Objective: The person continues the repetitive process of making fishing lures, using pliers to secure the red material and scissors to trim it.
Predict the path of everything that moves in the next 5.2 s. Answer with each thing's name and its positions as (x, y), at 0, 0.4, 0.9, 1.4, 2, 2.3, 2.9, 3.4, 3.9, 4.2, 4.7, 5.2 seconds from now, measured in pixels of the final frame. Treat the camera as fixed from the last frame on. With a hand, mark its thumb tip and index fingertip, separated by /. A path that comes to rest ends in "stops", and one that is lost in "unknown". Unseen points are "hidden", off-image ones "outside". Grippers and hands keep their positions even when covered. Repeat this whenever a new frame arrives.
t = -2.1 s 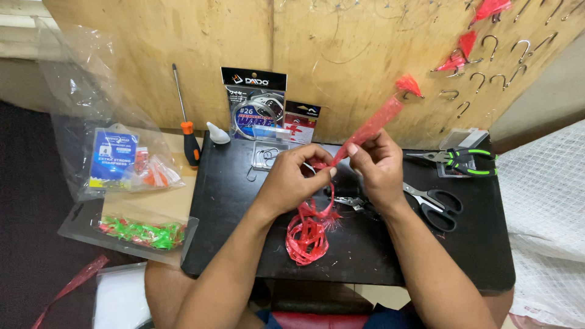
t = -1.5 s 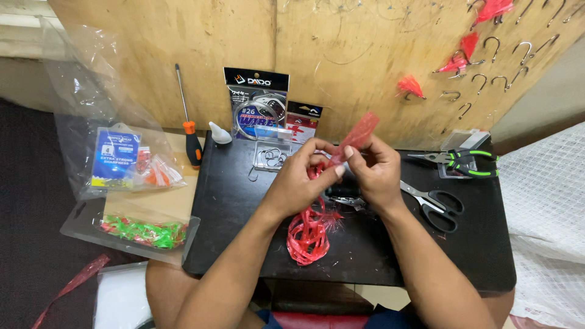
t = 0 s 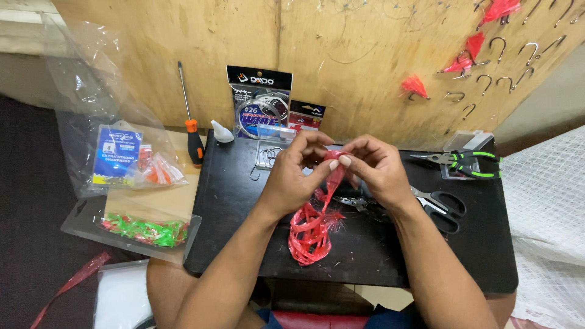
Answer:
small red ribbon piece: hidden hidden hidden hidden hidden hidden hidden hidden hidden hidden (345, 172) (335, 159)
black-handled scissors: (427, 199) (427, 199) (427, 199) (427, 199) (427, 199) (425, 205) (442, 204) (401, 193) (392, 189) (395, 189) (388, 190) (398, 184)
left hand: (336, 163)/(331, 141) (336, 159)/(333, 152) (335, 157)/(331, 158) (339, 164)/(335, 151) (330, 155)/(329, 149) (330, 157)/(326, 152) (329, 157)/(325, 151) (336, 167)/(332, 164) (339, 170)/(334, 169) (340, 171)/(335, 171) (342, 176)/(340, 174) (335, 165)/(330, 161)
right hand: (343, 160)/(343, 152) (343, 153)/(343, 148) (340, 154)/(341, 150) (343, 155)/(345, 150) (436, 190)/(439, 185) (447, 218)/(451, 202) (466, 230)/(470, 206) (430, 218)/(433, 187) (422, 211)/(422, 183) (426, 208)/(431, 187) (417, 211)/(419, 183) (424, 208)/(424, 178)

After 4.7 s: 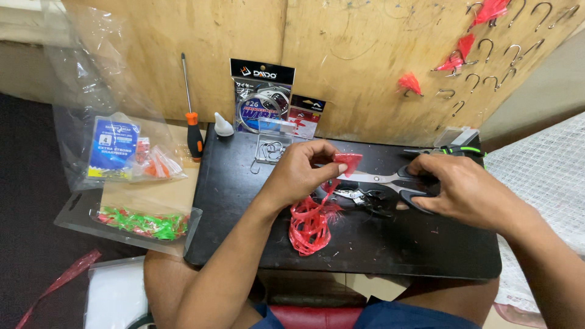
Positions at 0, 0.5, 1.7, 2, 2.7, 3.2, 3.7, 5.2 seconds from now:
small red ribbon piece: (347, 164) (338, 151) (342, 154) (335, 154) (334, 155) (335, 152) (337, 163) (339, 155)
black-handled scissors: (388, 180) (396, 175) (426, 179) (432, 180) stops
left hand: (344, 167)/(342, 166) (337, 156)/(333, 154) (342, 160)/(338, 154) (336, 152)/(333, 141) (331, 145)/(327, 143) (328, 144)/(325, 143) (337, 154)/(336, 152) (330, 151)/(328, 148)
right hand: (413, 202)/(414, 175) (418, 199)/(418, 171) (384, 160)/(386, 143) (339, 147)/(340, 148) (341, 153)/(340, 152) (343, 152)/(341, 150) (342, 153)/(341, 153) (350, 148)/(344, 146)

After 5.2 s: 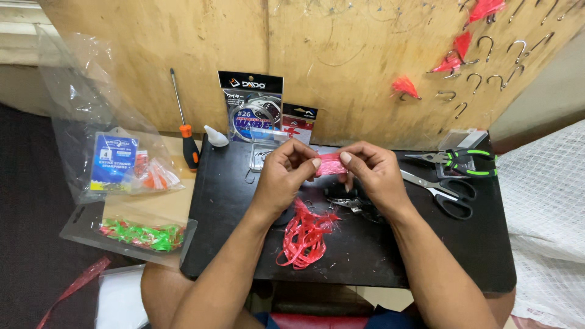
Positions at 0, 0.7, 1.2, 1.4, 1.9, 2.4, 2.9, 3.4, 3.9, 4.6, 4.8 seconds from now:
left hand: (321, 160)/(320, 157) (321, 162)/(323, 155) (322, 160)/(324, 152) (325, 161)/(326, 147) (324, 166)/(326, 161) (324, 169)/(324, 152) (325, 162)/(324, 157) (320, 162)/(323, 156) (323, 162)/(325, 152) (326, 165)/(326, 159) (325, 162)/(327, 158)

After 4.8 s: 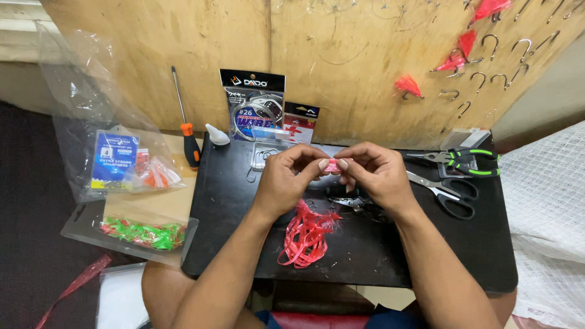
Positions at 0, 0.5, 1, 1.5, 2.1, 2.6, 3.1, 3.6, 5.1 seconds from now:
small red ribbon piece: (333, 166) (331, 167) (338, 164) (337, 164) (331, 166) (337, 165) (331, 163) (330, 162) (320, 151)
right hand: (341, 164)/(339, 156) (342, 166)/(339, 162) (337, 168)/(333, 160) (336, 165)/(333, 159) (339, 170)/(334, 166) (336, 168)/(334, 163) (335, 168)/(334, 162) (340, 166)/(339, 162) (320, 171)/(321, 162)

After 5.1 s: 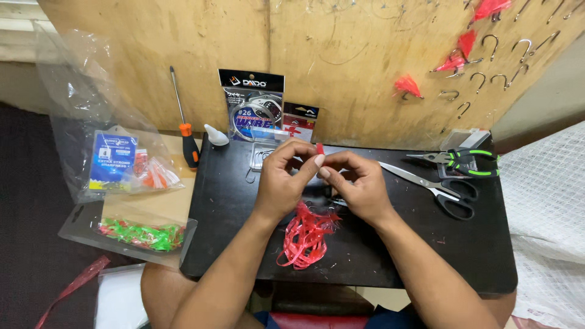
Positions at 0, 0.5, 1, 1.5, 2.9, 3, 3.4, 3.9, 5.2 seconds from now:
small red ribbon piece: (320, 151) (330, 168) (332, 163) (331, 158) (330, 159) (328, 160) (326, 161) (319, 164) (240, 133)
left hand: (323, 156)/(319, 156) (333, 173)/(329, 168) (326, 165)/(327, 163) (330, 169)/(327, 146) (320, 159)/(313, 138) (322, 160)/(314, 140) (318, 157)/(313, 143) (328, 164)/(326, 163) (245, 134)/(248, 131)
right hand: (320, 171)/(321, 163) (336, 165)/(337, 161) (339, 162)/(339, 159) (346, 155)/(344, 155) (337, 162)/(337, 155) (337, 162)/(337, 159) (335, 159)/(335, 162) (332, 161)/(332, 163) (290, 160)/(287, 153)

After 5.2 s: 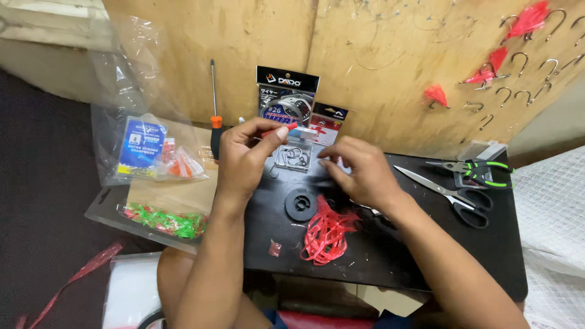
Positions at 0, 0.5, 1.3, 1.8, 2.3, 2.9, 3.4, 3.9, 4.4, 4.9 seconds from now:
small red ribbon piece: (282, 129) (256, 121) (356, 153) (349, 159) (356, 168) (351, 168) (349, 176) (355, 181) (354, 180) (345, 177)
metal fishing hook: (272, 172) hidden hidden (364, 170) hidden hidden (356, 185) (353, 189) stops
left hand: (288, 129)/(289, 127) (255, 121)/(256, 120) (356, 157)/(358, 151) (350, 163)/(349, 158) (356, 170)/(358, 163) (355, 171)/(358, 166) (354, 181)/(359, 175) (354, 185)/(356, 185) (352, 181)/(352, 183) (350, 181)/(355, 174)
right hand: (323, 160)/(320, 153) (245, 165)/(245, 167) (362, 165)/(360, 159) (366, 167)/(364, 163) (367, 173)/(366, 169) (368, 170)/(367, 167) (363, 179)/(361, 176) (362, 186)/(362, 183) (359, 187)/(355, 178) (360, 180)/(357, 177)

